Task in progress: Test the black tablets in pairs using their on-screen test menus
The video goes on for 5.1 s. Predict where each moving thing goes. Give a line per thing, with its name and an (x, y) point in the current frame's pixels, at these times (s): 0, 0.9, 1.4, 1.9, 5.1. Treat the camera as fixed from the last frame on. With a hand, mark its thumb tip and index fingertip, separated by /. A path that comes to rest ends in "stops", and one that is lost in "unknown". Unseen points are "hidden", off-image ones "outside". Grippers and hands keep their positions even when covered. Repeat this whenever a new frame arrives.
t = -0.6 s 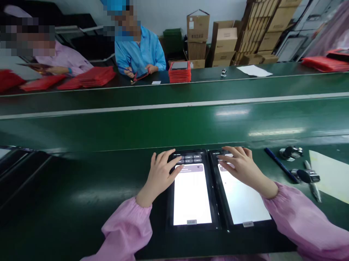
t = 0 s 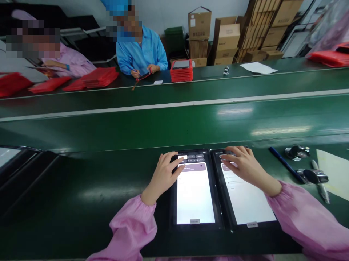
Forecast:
left hand: (181, 166)/(184, 160) (183, 156)/(177, 146) (189, 162)/(183, 148) (188, 163)/(183, 149) (163, 156)/(179, 150)
right hand: (225, 160)/(220, 159) (249, 148)/(244, 141) (248, 158)/(244, 141) (254, 155)/(250, 140) (225, 162)/(212, 153)

